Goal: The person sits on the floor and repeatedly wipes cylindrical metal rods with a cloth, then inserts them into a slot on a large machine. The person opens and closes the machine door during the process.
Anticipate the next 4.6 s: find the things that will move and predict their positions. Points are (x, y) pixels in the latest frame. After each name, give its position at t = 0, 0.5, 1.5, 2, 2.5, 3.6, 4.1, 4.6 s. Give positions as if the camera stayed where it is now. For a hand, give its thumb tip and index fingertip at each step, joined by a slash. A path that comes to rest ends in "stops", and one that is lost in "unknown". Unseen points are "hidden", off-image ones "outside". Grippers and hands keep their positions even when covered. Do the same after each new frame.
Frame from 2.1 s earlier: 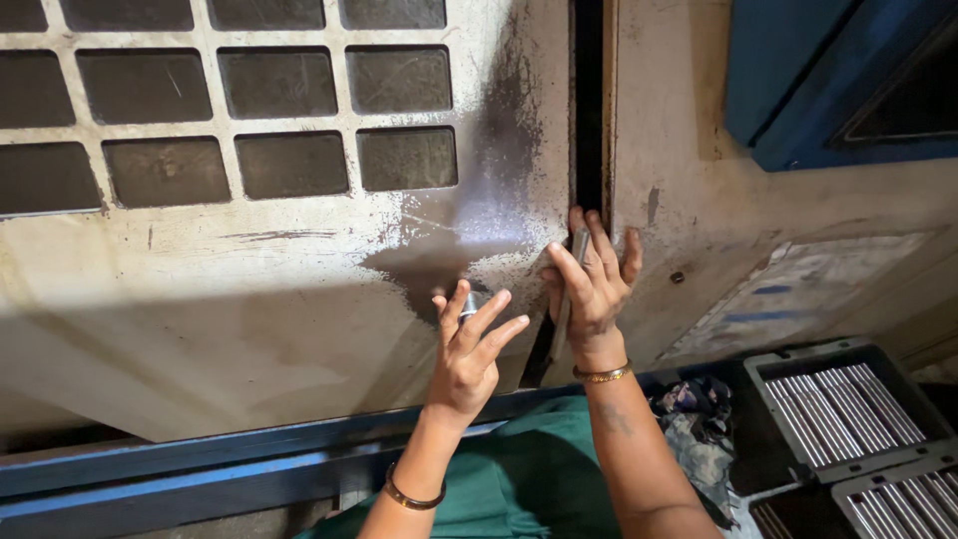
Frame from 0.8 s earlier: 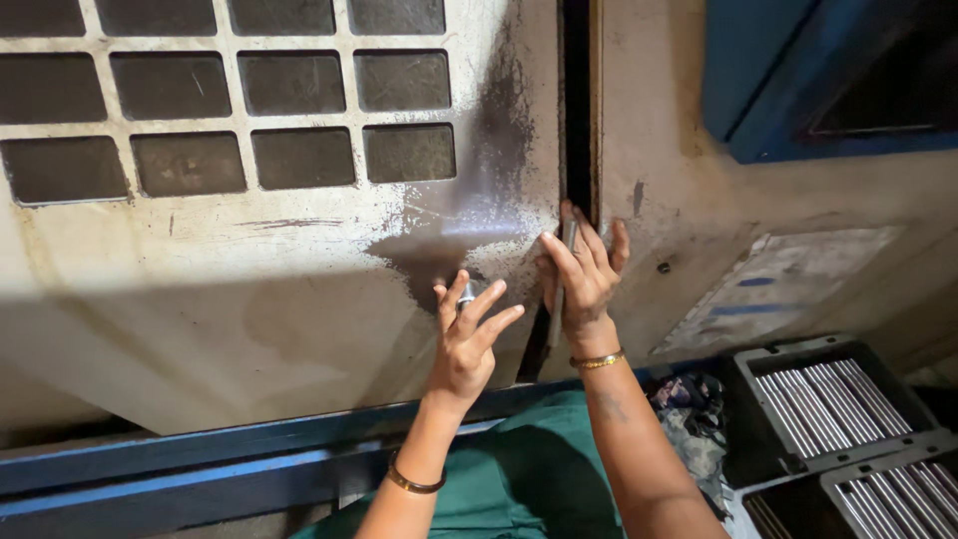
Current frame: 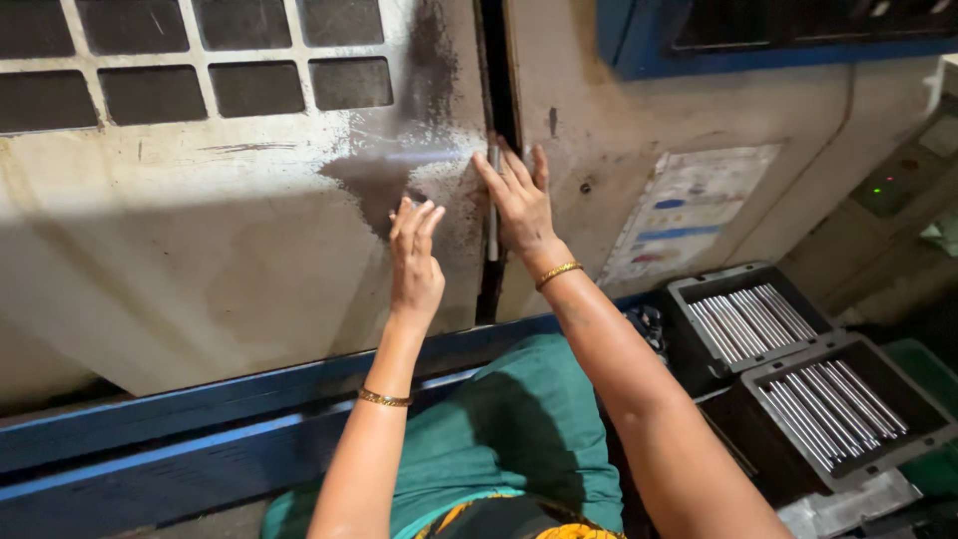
cylindrical steel rod: (493, 204) (497, 206) (535, 102) (524, 130) (515, 143) (523, 141) stops
left hand: (424, 248)/(441, 210) (422, 247)/(437, 210) (417, 263)/(436, 228) (420, 259)/(437, 228) (421, 257)/(438, 228) (424, 259)/(441, 238) stops
right hand: (480, 190)/(480, 154) (478, 206)/(475, 156) (514, 93)/(516, 50) (486, 129)/(485, 85) (480, 149)/(476, 98) (487, 140)/(478, 98) stops

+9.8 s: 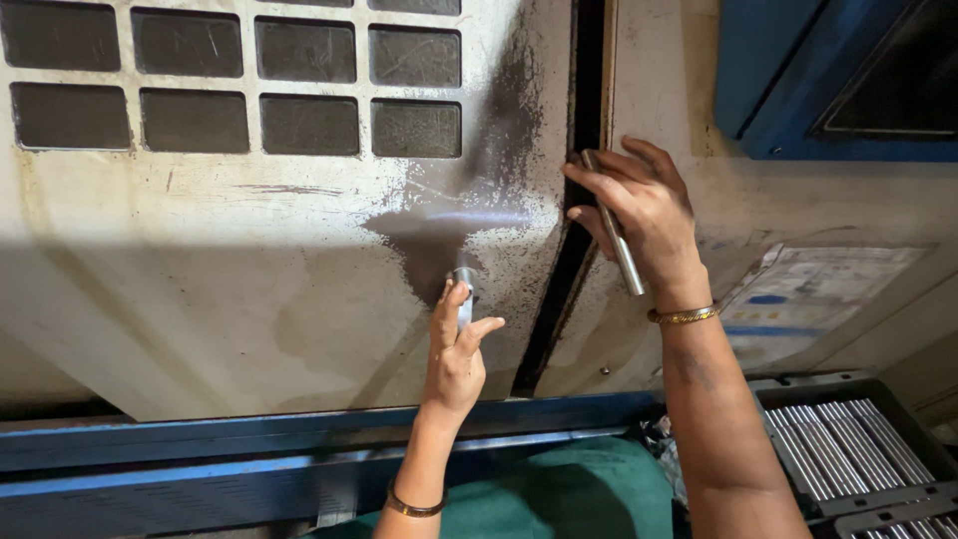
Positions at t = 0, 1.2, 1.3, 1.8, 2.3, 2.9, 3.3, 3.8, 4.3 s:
beige sliding machine door with window grid: (287, 189) (287, 189) (287, 189) (287, 189) (287, 189) (287, 189) (288, 183) (272, 183) (169, 189)
cylindrical steel rod: (612, 222) (612, 222) (612, 223) (612, 224) (613, 222) (612, 224) (618, 221) (662, 236) (716, 257)
left hand: (476, 329)/(498, 321) (477, 331)/(496, 322) (477, 330)/(495, 322) (477, 331)/(495, 323) (477, 331)/(498, 323) (475, 335)/(496, 324) (473, 335)/(497, 317) (453, 345)/(481, 323) (384, 343)/(398, 319)
right hand: (565, 212)/(568, 168) (566, 214)/(567, 169) (567, 214)/(568, 168) (566, 215)/(567, 170) (568, 215)/(569, 169) (568, 214)/(569, 171) (575, 207)/(575, 170) (609, 214)/(621, 174) (667, 235)/(676, 193)

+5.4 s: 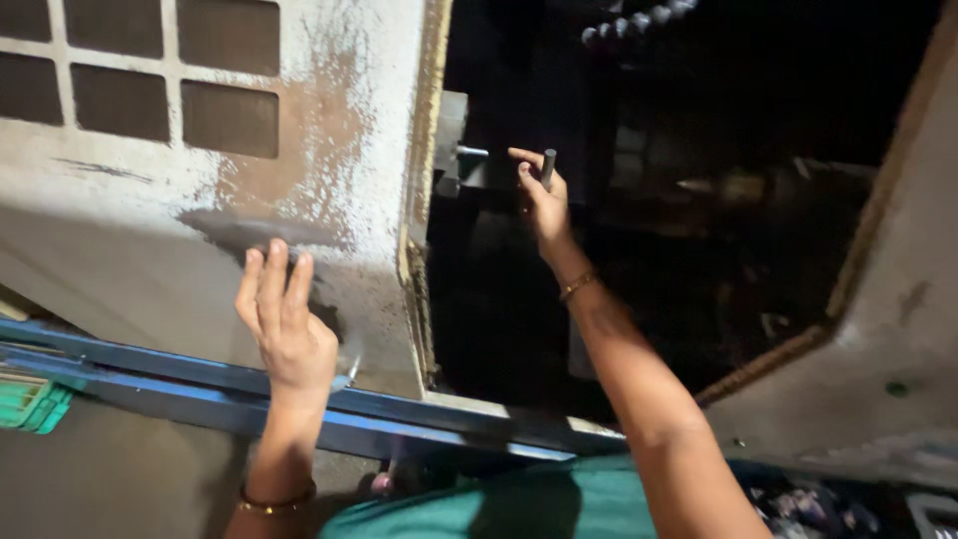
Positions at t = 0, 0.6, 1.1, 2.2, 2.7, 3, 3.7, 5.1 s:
beige sliding machine door with window grid: (102, 168) (132, 178) (132, 178) (132, 178) (132, 178) (132, 178) (132, 178) (237, 201)
cylindrical steel rod: (546, 169) (525, 181) (482, 186) (483, 158) (488, 157) (487, 155) (495, 155) hidden
cylindrical steel rod: (473, 151) (502, 155) (510, 161) (490, 168) (490, 168) (487, 167) (490, 179) hidden
left hand: (292, 298)/(306, 257) (308, 298)/(325, 258) (306, 300)/(325, 263) (321, 301)/(339, 265) (324, 302)/(341, 268) (325, 309)/(344, 271) (332, 297)/(346, 261) (410, 314)/(427, 268)
right hand: (522, 168)/(517, 146) (551, 152)/(527, 147) (538, 138)/(501, 153) (462, 152)/(503, 154) (465, 157)/(508, 154) (465, 159)/(507, 152) (465, 175)/(496, 164) outside

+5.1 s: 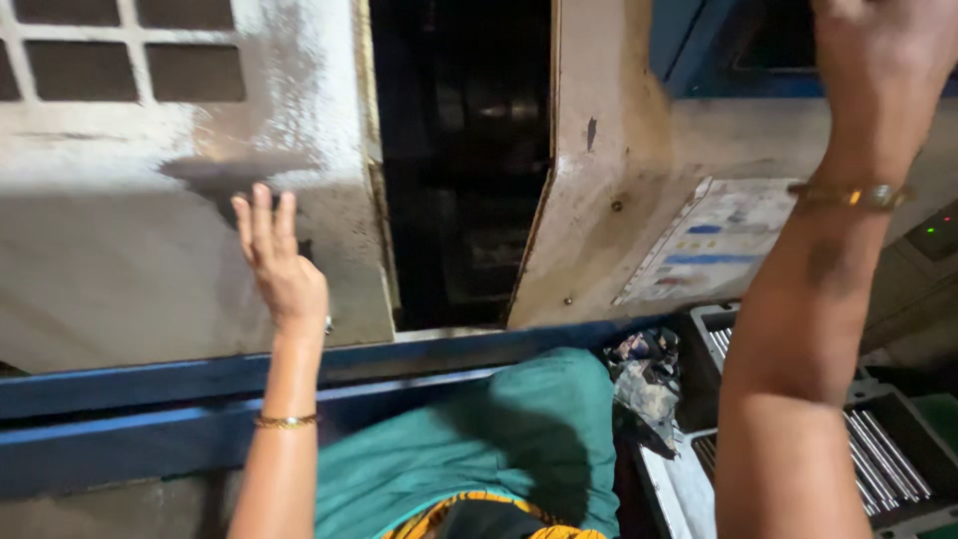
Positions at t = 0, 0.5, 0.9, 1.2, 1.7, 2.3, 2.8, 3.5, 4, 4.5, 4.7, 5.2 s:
beige sliding machine door with window grid: (67, 136) (207, 134) (279, 141) (268, 153) stops
cylindrical steel rod: hidden hidden (548, 230) (517, 280) (482, 316) (460, 315) (479, 319) (486, 346) (494, 352) (526, 355) (566, 349) (652, 349)
dark patterned rag: (647, 382) (647, 382) (647, 382) (647, 382) (647, 382) (647, 382) (647, 382) (647, 382) (647, 382) (647, 382) (647, 382) (629, 349)
left hand: (284, 247)/(291, 194) (395, 252)/(411, 206) (450, 284)/(461, 228) (455, 311)/(453, 266) (449, 340)/(457, 327) (416, 328)/(427, 318) (447, 340)/(454, 327) (440, 337)/(447, 320) (498, 356)/(486, 340) (521, 353)/(514, 345) (557, 343)/(551, 334) (620, 378)/(627, 372)
right hand: (831, 11)/outside (775, 24)/outside (536, 251)/(526, 228) (504, 278)/(501, 263) (494, 306)/(496, 279) (509, 293)/(504, 279) (478, 316)/(467, 303) (503, 359)/(496, 340) (503, 368)/(494, 358) (532, 369)/(524, 359) (571, 365)/(564, 356) (628, 372)/(653, 364)

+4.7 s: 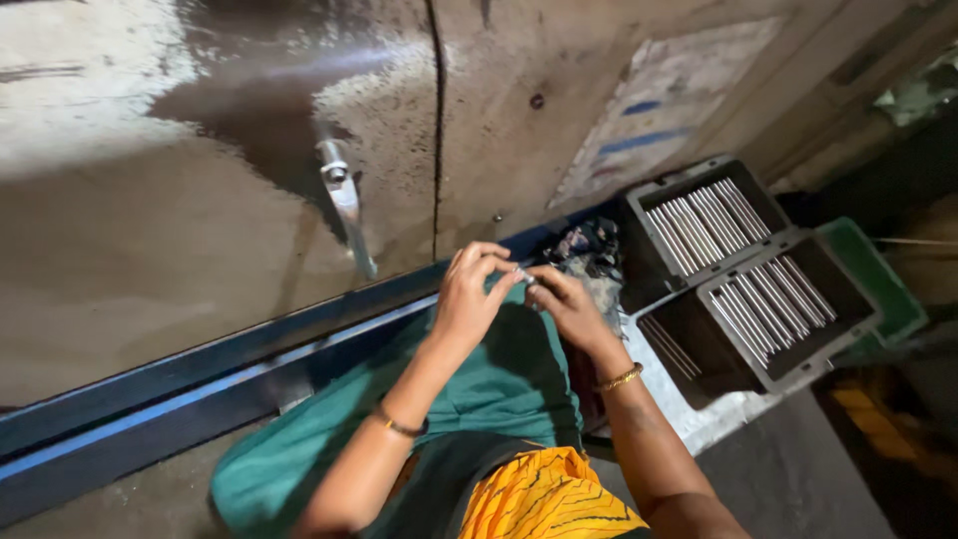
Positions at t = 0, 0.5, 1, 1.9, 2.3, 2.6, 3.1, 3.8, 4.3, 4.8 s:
cylindrical steel rod: (527, 279) (608, 246) (672, 274) (609, 303) (656, 304) (656, 302) (636, 282) (648, 258) (588, 278) (580, 279)
dark patterned rag: (587, 266) (585, 249) (632, 280) (648, 345) (661, 367) (671, 364) (644, 367) (618, 341) stops
left hand: (517, 278)/(508, 269) (584, 291)/(592, 283) (584, 303)/(596, 297) (582, 306)/(600, 304) (587, 307)/(604, 306) (586, 305)/(602, 303) (592, 303)/(600, 296) (577, 254)/(587, 251) (576, 251)/(586, 265) (577, 252)/(585, 270)
right hand: (533, 292)/(525, 283) (586, 273)/(610, 260) (668, 300)/(668, 287) (602, 305)/(606, 295) (619, 321)/(633, 314) (612, 315)/(620, 314) (624, 288)/(627, 297) (638, 267)/(641, 266) (595, 281)/(589, 285) (587, 278)/(583, 297)

